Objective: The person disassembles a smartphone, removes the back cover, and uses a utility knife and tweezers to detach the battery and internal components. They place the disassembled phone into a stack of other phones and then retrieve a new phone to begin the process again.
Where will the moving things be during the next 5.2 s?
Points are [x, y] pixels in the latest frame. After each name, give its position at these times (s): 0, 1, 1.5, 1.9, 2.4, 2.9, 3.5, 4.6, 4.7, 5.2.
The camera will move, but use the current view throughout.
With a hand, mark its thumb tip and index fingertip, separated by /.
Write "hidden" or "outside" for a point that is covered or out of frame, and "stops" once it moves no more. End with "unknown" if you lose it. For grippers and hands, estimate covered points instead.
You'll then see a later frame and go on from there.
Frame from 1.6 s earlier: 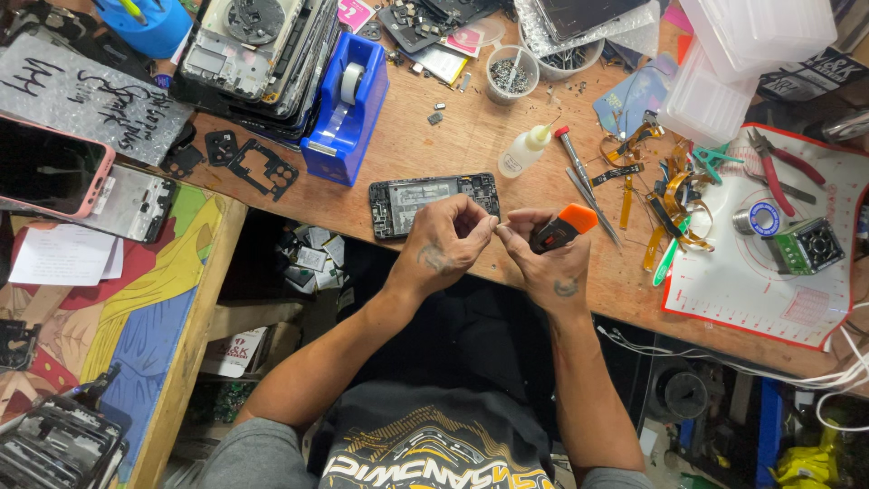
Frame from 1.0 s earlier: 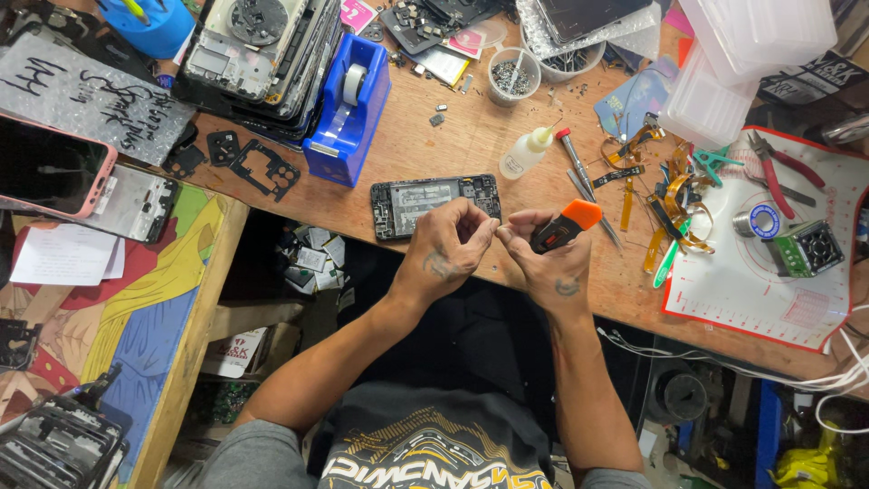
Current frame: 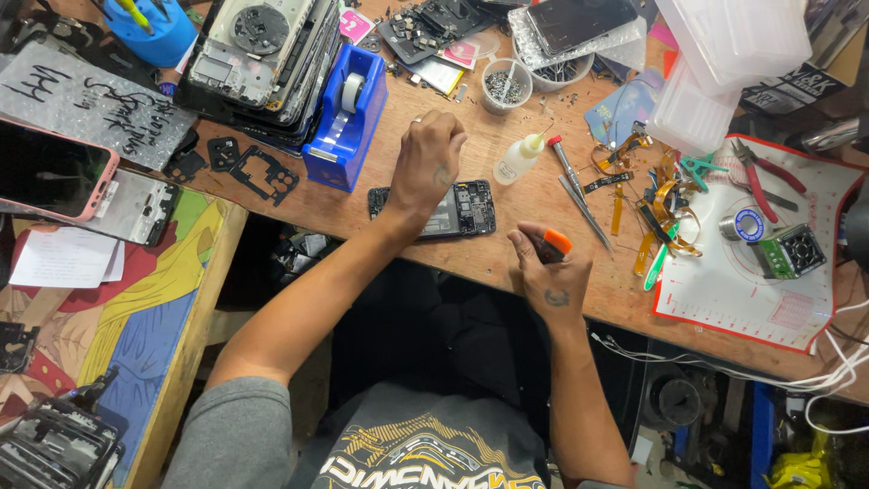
orange and black utility knife: [549, 246] [547, 250] [573, 229] [541, 224] [517, 246] stops
black disassembled phone frame: [434, 211] [434, 211] [434, 211] [426, 215] [427, 210] [310, 200] [103, 309] outside outside outside
stack of black phone frames: [57, 447] [57, 447] [57, 447] [57, 447] [57, 447] [57, 447] [57, 447] [57, 447] [57, 447] [79, 419]
left hand: [464, 134]/[456, 138] [467, 135]/[461, 138] [447, 165]/[444, 163] [413, 192]/[408, 184] [398, 190]/[396, 183] [276, 269]/[257, 231] [212, 376]/[191, 370] outside outside outside
right hand: [515, 234]/[521, 227] [522, 237]/[525, 228] [543, 227]/[555, 211] [534, 225]/[542, 216] [557, 232]/[575, 220] [357, 272]/[365, 234] [200, 299]/[187, 274] outside outside outside

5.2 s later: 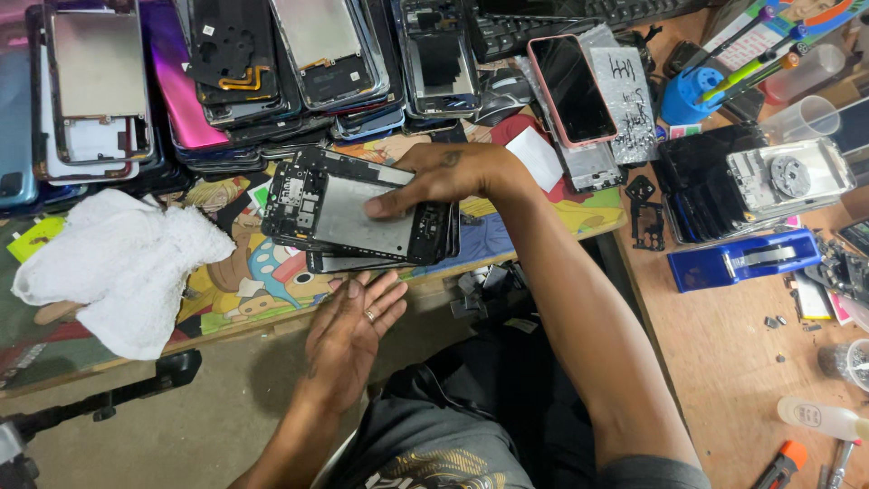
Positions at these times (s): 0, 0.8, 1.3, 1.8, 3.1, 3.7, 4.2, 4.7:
black disassembled phone frame: [353, 209] [362, 243] [555, 334] [622, 430] outside outside outside outside
stack of black phone frames: [358, 223] [364, 244] [524, 327] [582, 408] outside outside outside outside
left hand: [348, 288]/[375, 274] [372, 296]/[374, 276] [497, 325]/[499, 276] [617, 391]/[615, 358] outside outside outside outside
right hand: [377, 215]/[386, 208] [395, 269]/[358, 205] [574, 373]/[551, 295] [619, 450]/[643, 398] outside outside outside outside

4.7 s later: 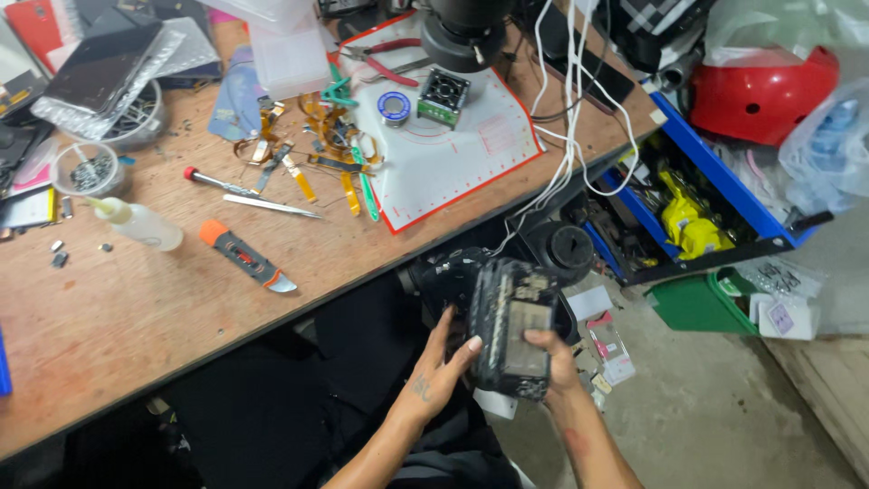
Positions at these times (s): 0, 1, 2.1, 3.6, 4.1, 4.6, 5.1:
black disassembled phone frame: [527, 331] [545, 33] [524, 26] hidden hidden hidden hidden
stack of black phone frames: [515, 330] [538, 49] [531, 48] hidden hidden hidden hidden
left hand: [479, 343]/[451, 307] [379, 373]/[385, 356] [351, 379]/[362, 360] outside outside outside outside
right hand: [533, 334]/[506, 318] [535, 11]/[526, 20] outside [161, 319]/[163, 302] [162, 320]/[163, 299] [160, 322]/[160, 303] [163, 323]/[166, 307]

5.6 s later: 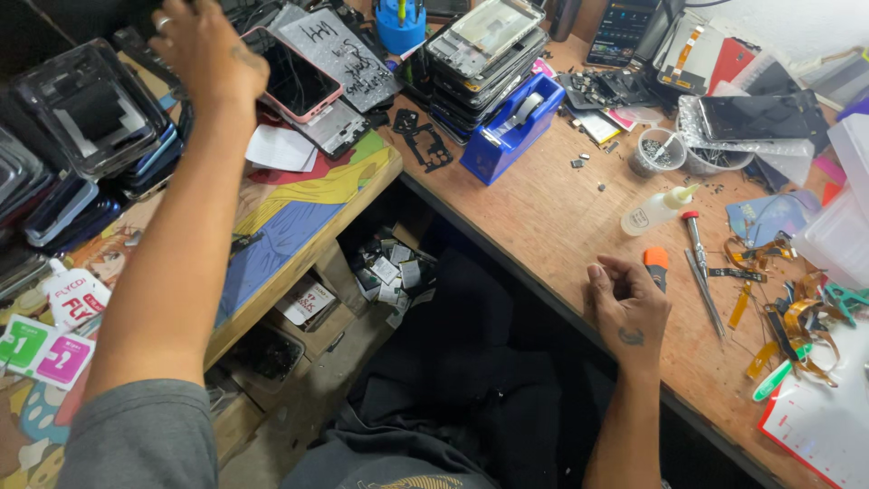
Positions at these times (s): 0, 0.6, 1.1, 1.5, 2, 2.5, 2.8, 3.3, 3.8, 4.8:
silver phone frame: [485, 37] [501, 27] [543, 112] [584, 195] [568, 250] [571, 241] [581, 231] stops
left hand: [237, 57]/[210, 13] [513, 54]/[478, 11] unknown
right hand: [594, 267]/[602, 262] [606, 270]/[611, 266] [607, 268]/[614, 265] [646, 263]/[650, 254] [647, 280]/[653, 269] [625, 292]/[644, 262] [623, 298]/[644, 271] [591, 291]/[599, 268] [563, 255]/[580, 259] [598, 235]/[609, 229]

